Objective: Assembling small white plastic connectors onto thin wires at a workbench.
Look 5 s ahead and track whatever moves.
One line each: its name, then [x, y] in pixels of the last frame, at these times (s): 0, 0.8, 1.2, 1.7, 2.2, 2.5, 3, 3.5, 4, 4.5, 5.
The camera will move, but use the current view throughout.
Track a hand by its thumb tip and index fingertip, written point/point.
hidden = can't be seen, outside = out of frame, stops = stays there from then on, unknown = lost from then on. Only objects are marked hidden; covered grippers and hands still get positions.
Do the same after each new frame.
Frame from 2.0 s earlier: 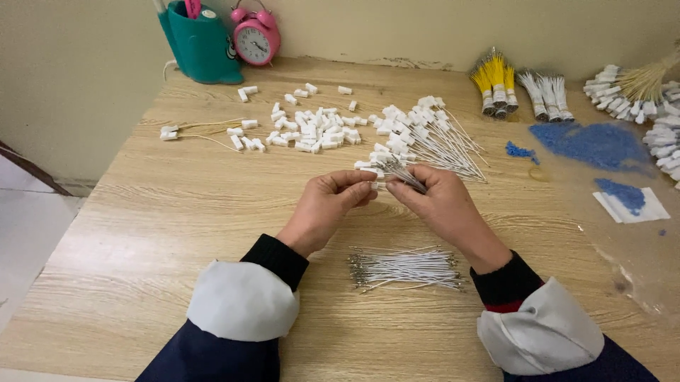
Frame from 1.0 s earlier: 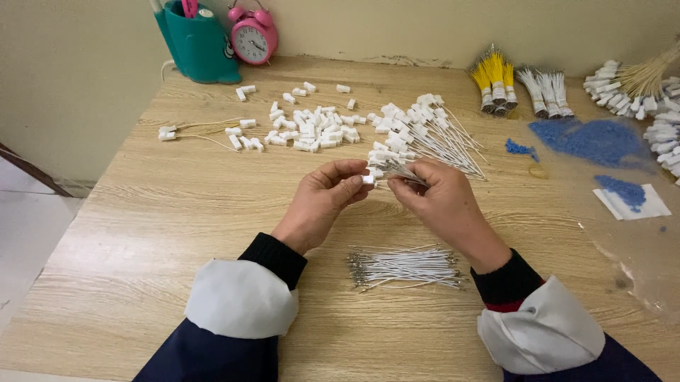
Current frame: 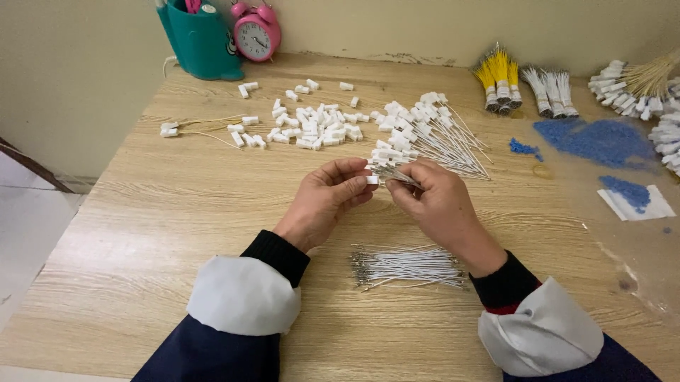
bunch of thin white wires: [402, 176] [391, 178] [416, 158] [400, 168] [396, 178] [405, 174] [412, 170] [405, 173] [400, 176] [398, 176] [393, 178]
white plastic connector: [372, 179] [360, 183] [376, 194] stops
white plastic connector: [259, 140] [259, 140] hidden hidden hidden hidden [362, 176] [370, 179] stops
left hand: [366, 180]/[365, 163] [331, 161]/[329, 147] [266, 148]/[265, 143] [299, 164]/[298, 157] [369, 179]/[372, 175] [366, 181]/[371, 171] [363, 184]/[365, 168] [366, 182]/[371, 169] stops
right hand: [389, 187]/[391, 185] [390, 187]/[390, 187] [412, 165]/[406, 170] [399, 174]/[394, 185] [386, 187]/[385, 190] [393, 181]/[391, 184] [395, 179]/[393, 175] [393, 187]/[393, 184] [393, 188]/[390, 186] [392, 189]/[389, 184] [386, 189]/[386, 186]

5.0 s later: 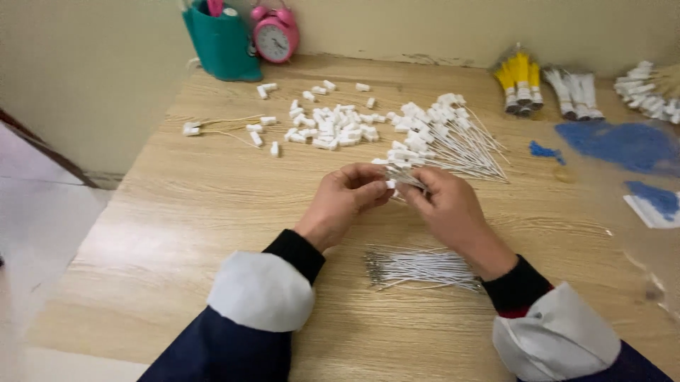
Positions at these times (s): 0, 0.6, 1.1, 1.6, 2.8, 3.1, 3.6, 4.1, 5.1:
bunch of thin white wires: [410, 179] [429, 156] [411, 176] [412, 172] [428, 171] [427, 172] [429, 170] [429, 171] [418, 179]
white plastic connector: [275, 149] hidden hidden hidden [387, 179] [384, 175] [381, 175] [384, 174] [393, 183]
left hand: [386, 185]/[384, 173] [285, 156]/[287, 155] [393, 181]/[393, 170] [392, 178]/[392, 178] [389, 184]/[391, 165] [383, 182]/[383, 162] [387, 183]/[386, 160] [376, 171]/[389, 166] [384, 175]/[390, 175]
right hand: [403, 190]/[403, 187] [424, 167]/[419, 178] [407, 182]/[404, 190] [410, 179]/[405, 189] [412, 180]/[411, 182] [412, 184]/[411, 183] [417, 180]/[415, 175] [415, 181]/[415, 179] [409, 190]/[406, 184]

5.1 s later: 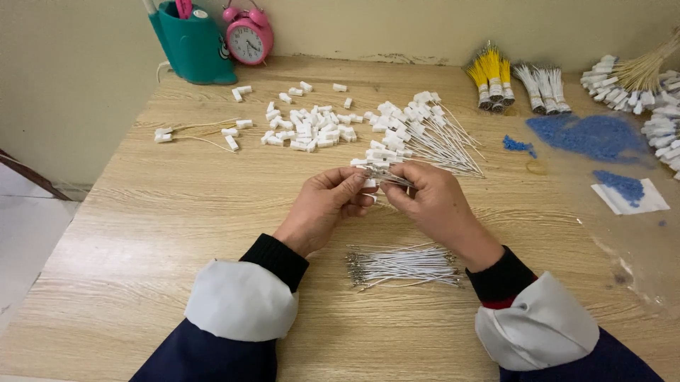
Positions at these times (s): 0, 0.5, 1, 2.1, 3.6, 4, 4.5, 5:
bunch of thin white wires: [395, 177] [386, 179] [402, 152] [393, 166] [401, 177] stops
white plastic connector: [232, 142] [232, 142] hidden hidden [358, 178] [363, 171] [365, 172] [370, 178]
left hand: [361, 174]/[368, 174] [324, 160]/[323, 148] [240, 139]/[235, 135] [369, 174]/[375, 171] [352, 164]/[355, 153] [355, 166]/[352, 153] [357, 167]/[354, 152] [363, 173]/[358, 160]
right hand: [386, 188]/[384, 183] [386, 189]/[384, 184] [402, 164]/[398, 162] [390, 173]/[388, 180] [390, 189]/[389, 184] [393, 183]/[395, 183] stops

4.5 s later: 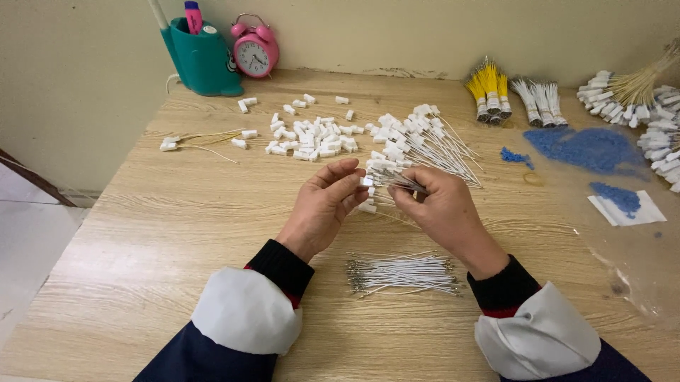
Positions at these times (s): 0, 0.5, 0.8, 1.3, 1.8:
bunch of thin white wires: [405, 183] [402, 183] [398, 186] [390, 183] [447, 142]
left hand: [358, 177]/[356, 163] [365, 182]/[360, 170] [367, 184]/[364, 172] [365, 185]/[361, 171] [248, 146]/[253, 124]
right hand: [393, 192]/[392, 189] [392, 194]/[392, 189] [389, 196]/[389, 192] [390, 191]/[388, 190] [441, 155]/[435, 146]

